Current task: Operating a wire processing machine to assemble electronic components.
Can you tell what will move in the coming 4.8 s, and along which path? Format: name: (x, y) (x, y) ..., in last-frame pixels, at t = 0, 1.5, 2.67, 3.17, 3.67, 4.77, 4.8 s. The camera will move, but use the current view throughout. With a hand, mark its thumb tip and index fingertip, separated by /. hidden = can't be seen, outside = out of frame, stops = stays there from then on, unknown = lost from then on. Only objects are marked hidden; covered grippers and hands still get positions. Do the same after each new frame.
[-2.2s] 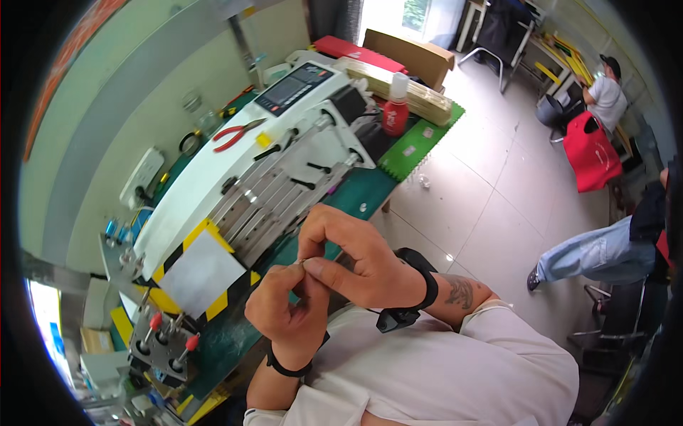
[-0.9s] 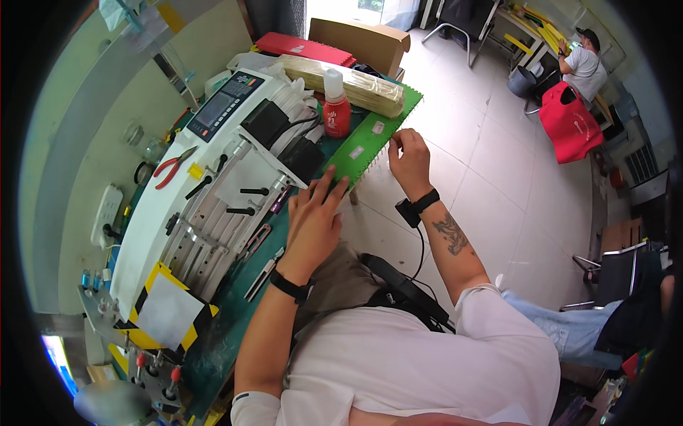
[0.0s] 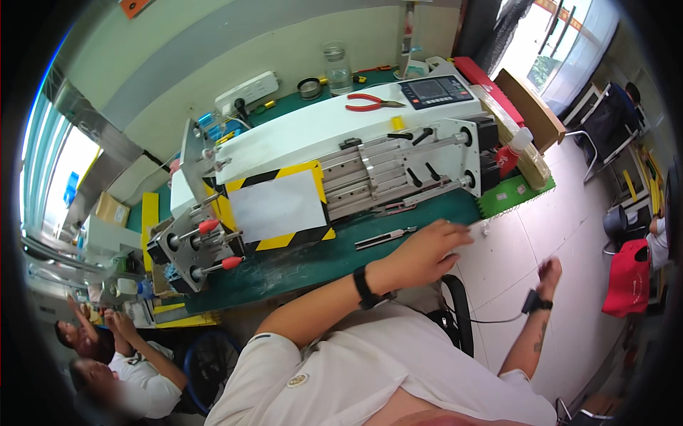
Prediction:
thin wire piece: hidden (402, 232) (444, 206) (438, 210) (397, 241) (270, 250) (271, 250)
left hand: (452, 258)/(472, 241) (395, 232)/(396, 231) (404, 217)/(405, 195) (410, 214)/(412, 191) (376, 282)/(388, 271) (262, 274)/(271, 260) (258, 272)/(264, 258)
right hand: (552, 256)/(550, 264) (407, 238)/(409, 236) (444, 221)/(447, 223) (439, 228)/(442, 232) (427, 236)/(429, 237) (300, 251)/(285, 238) (306, 251)/(288, 236)

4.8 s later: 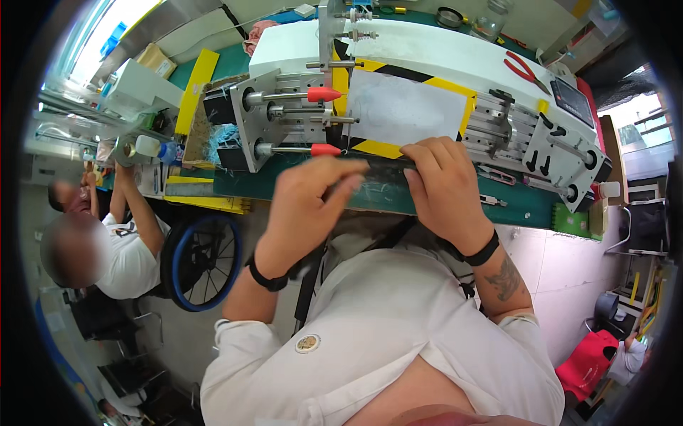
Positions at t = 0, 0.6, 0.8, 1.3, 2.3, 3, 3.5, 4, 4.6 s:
thin wire piece: (374, 155) (352, 160) (349, 153) (347, 150) hidden hidden hidden hidden hidden
thin wire piece: hidden hidden hidden hidden hidden hidden hidden (546, 224) (526, 201)
left hand: (351, 174)/(364, 161) (344, 188)/(357, 176) (340, 197)/(354, 184) (325, 154)/(327, 151) (468, 205)/(470, 203) (515, 224)/(546, 218) (515, 221)/(546, 216) (535, 225)/(556, 217) (522, 190)/(519, 188)
right hand: (412, 175)/(406, 150) (369, 183)/(358, 155) (367, 184)/(359, 151) (378, 182)/(362, 144) (571, 238)/(576, 233) (574, 237)/(575, 236) (574, 233)/(574, 236) (542, 229)/(546, 230) (549, 193)/(552, 195)

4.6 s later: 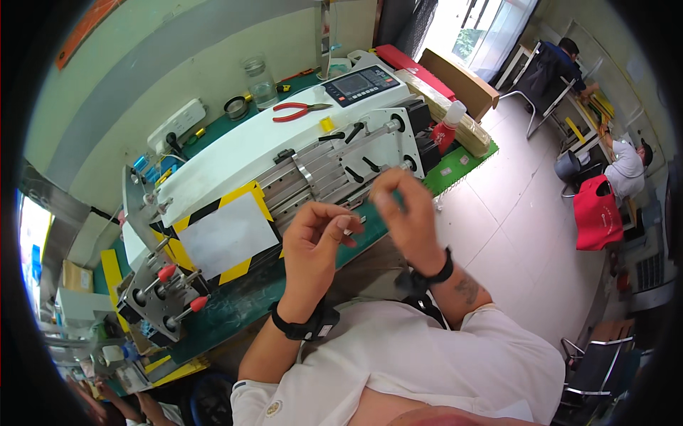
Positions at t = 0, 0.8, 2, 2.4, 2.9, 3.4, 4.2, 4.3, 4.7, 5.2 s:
thin wire piece: (361, 218) (371, 169) (186, 255) (200, 240) (191, 267) (185, 245) (185, 255) (184, 256) stops
left hand: (347, 215)/(346, 215) (341, 164)/(330, 150) (187, 283)/(189, 248) (178, 268)/(184, 252) (205, 289)/(202, 275) (183, 251)/(178, 240) (169, 278)/(166, 277) (168, 280)/(166, 277) (169, 284)/(167, 281) (183, 282)/(182, 283)
right hand: (377, 191)/(382, 190) (396, 180)/(396, 177) (201, 255)/(186, 241) (244, 248)/(219, 229) (215, 274)/(188, 257) (226, 259)/(188, 242) (228, 261)/(194, 247) (228, 261)/(195, 247) (226, 265)/(198, 253) (227, 272)/(204, 257)

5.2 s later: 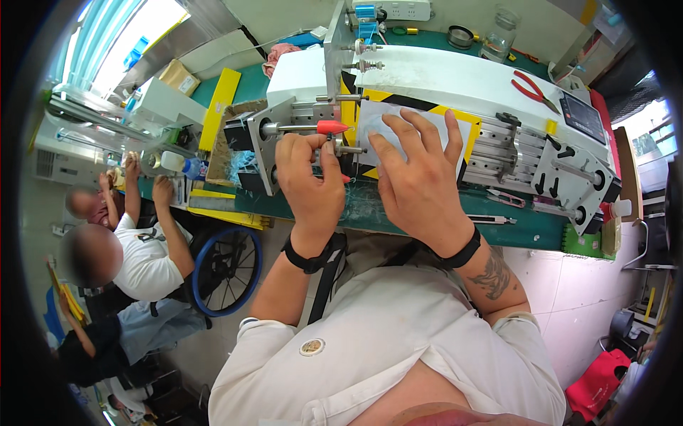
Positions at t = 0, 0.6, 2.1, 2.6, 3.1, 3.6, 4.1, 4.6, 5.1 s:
white glue bottle with needle tip: (621, 208) (621, 208) (621, 208) (621, 208) (621, 208) (621, 208) (621, 208) (630, 212) (448, 104)
left hand: (327, 146)/(326, 146) (414, 242)/(414, 245) (434, 238)/(435, 232) (428, 239)/(429, 231) (382, 229)/(381, 219) unknown
right hand: (386, 171)/(378, 141) outside (478, 262)/(493, 242) (498, 252)/(500, 248) (489, 250)/(491, 245) (482, 248)/(484, 243) (504, 260)/(500, 256) (626, 208)/(628, 209) (456, 112)/(443, 95)

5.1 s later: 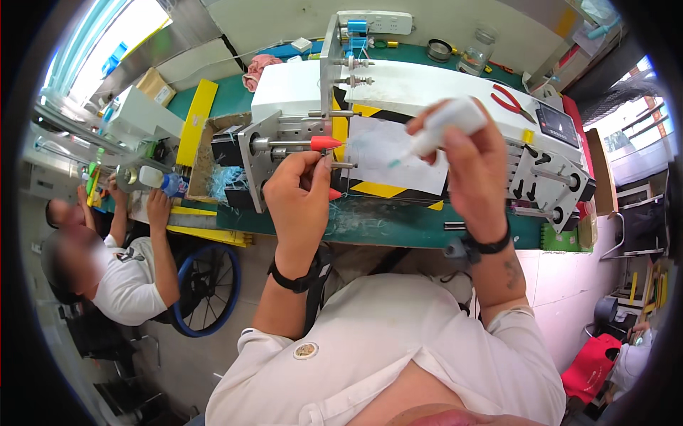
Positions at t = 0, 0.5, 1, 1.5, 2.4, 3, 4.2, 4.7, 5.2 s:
white glue bottle with needle tip: (448, 124) (410, 103) (414, 105) (416, 105) (417, 106) (418, 107) (415, 109) (428, 110) (451, 137)
left hand: (323, 162)/(319, 159) (318, 158)/(318, 157) (315, 168)/(314, 154) (307, 148)/(311, 138) (315, 146)/(320, 142) (300, 160)/(304, 138) (351, 170)/(351, 166) (348, 169)/(349, 166) (313, 199)/(314, 205)
right hand: (452, 130)/(437, 113) (413, 99)/(407, 96) (421, 100)/(410, 96) (423, 100)/(410, 96) (422, 102)/(409, 97) (423, 102)/(409, 99) (420, 105)/(408, 97) (432, 106)/(422, 101) (452, 134)/(440, 117)

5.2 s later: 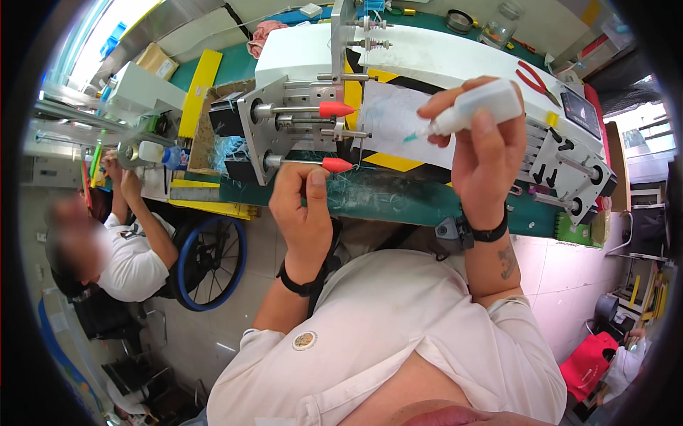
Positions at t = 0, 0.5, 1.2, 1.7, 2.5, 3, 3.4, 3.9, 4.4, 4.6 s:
white glue bottle with needle tip: (478, 109) (417, 129) (416, 129) (427, 129) (632, 213) (615, 205) (616, 201) hidden hidden hidden
slim utility knife: (500, 201) (500, 201) (500, 201) (500, 201) (500, 201) (500, 201) (537, 219) (549, 198) (399, 88) (420, 101)
thin wire piece: (354, 167) (352, 169) (361, 181) (361, 181) hidden hidden hidden hidden hidden hidden
left hand: (321, 170)/(321, 176) (334, 179)/(337, 176) (353, 203)/(359, 200) (355, 200)/(359, 200) (369, 219)/(362, 220) (436, 200)/(437, 187) (457, 213)/(459, 202) (350, 147)/(346, 140) (366, 147)/(366, 144) (359, 156)/(360, 153)
right hand: (479, 106)/(465, 87) (412, 132)/(411, 121) (412, 130)/(413, 124) (426, 130)/(424, 121) (637, 212)/(637, 204) (615, 201)/(619, 197) (523, 228)/(533, 209) (460, 187)/(456, 175) (376, 111)/(375, 109) (388, 110)/(387, 107)

